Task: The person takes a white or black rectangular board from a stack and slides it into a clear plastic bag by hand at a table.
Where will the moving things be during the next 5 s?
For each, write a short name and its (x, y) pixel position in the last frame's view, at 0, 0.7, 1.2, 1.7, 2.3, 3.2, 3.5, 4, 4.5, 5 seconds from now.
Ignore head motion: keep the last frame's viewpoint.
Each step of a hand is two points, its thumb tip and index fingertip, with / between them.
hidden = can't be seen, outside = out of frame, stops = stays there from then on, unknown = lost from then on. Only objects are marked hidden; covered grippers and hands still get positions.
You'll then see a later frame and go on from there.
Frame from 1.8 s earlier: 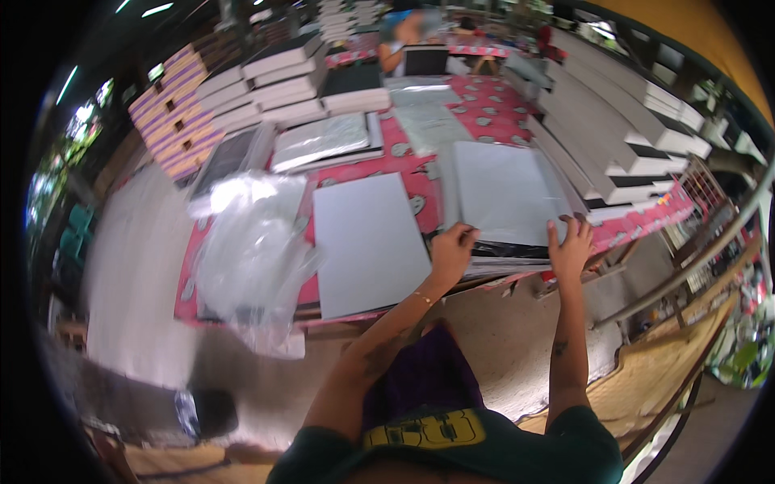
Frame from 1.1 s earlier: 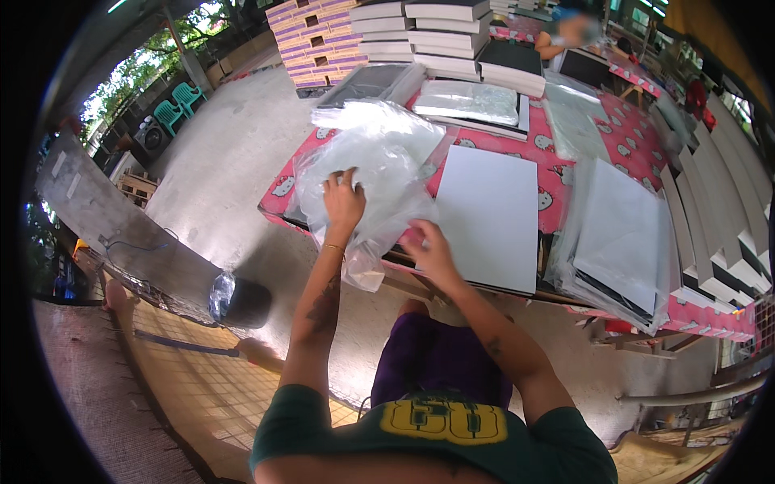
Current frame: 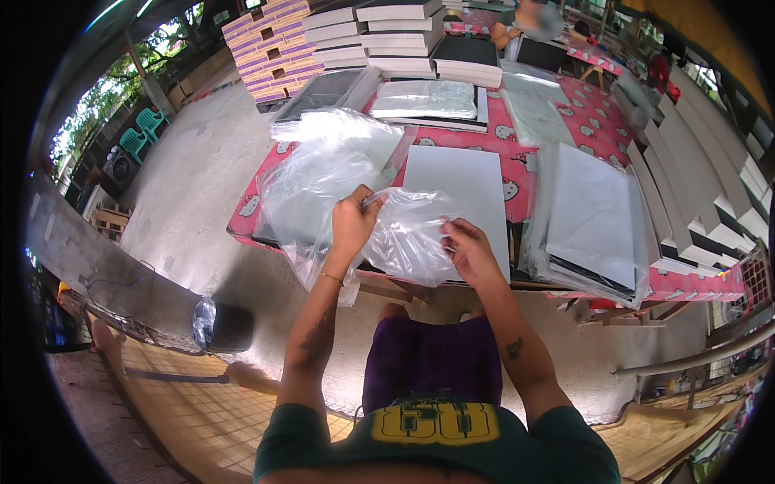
clear plastic bag: (408, 235) (453, 224) (434, 242) (444, 274) (435, 301) (449, 305) (446, 295) (432, 278) (460, 314) (480, 126)
white board with black back: (458, 203) (458, 203) (458, 203) (458, 203) (458, 203) (458, 203) (454, 201) (445, 211) (463, 238) (477, 145)
left hand: (383, 197)/(369, 207) (441, 239)/(437, 234) (404, 221)/(400, 222) (428, 269)/(433, 248) (382, 259)/(405, 262) (385, 298)/(390, 286) (381, 277)/(374, 252) (375, 258)/(372, 243) (396, 311)/(399, 297) (340, 153)/(350, 127)
right hand: (451, 226)/(441, 218) (465, 232)/(456, 228) (479, 241)/(476, 228) (463, 289)/(462, 280) (501, 307)/(496, 304) (499, 309)/(501, 295) (503, 294)/(512, 269) (487, 301)/(486, 280) (521, 321)/(528, 305) (595, 187)/(581, 161)

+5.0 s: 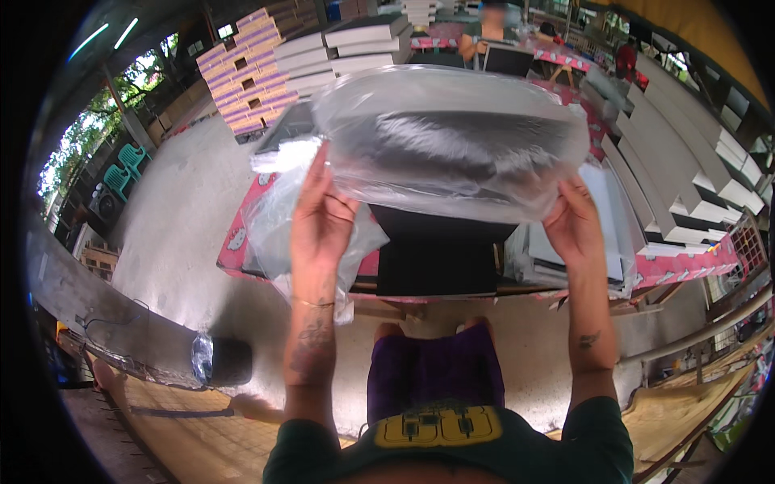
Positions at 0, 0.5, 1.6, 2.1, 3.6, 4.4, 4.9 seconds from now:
clear plastic bag: (448, 145) (456, 209) (564, 185) (585, 215) (570, 219) stops
white board with black back: (448, 163) (455, 202) (562, 184) (584, 215) (572, 217) stops
clear plastic bag: (285, 236) (285, 236) (285, 236) (285, 236) (358, 261) (451, 250) (431, 253)
left hand: (318, 183)/(326, 156) (384, 224)/(382, 212) (474, 218)/(478, 216) (531, 242)/(532, 235) (341, 211)/(334, 226) (417, 234)/(417, 239) (392, 262)/(400, 254)
right hand: (569, 188)/(553, 164) (528, 218)/(521, 212) (600, 230)/(593, 225) (625, 258)/(639, 255) (427, 245)/(399, 257) (442, 244)/(436, 244) (471, 253)/(462, 230)

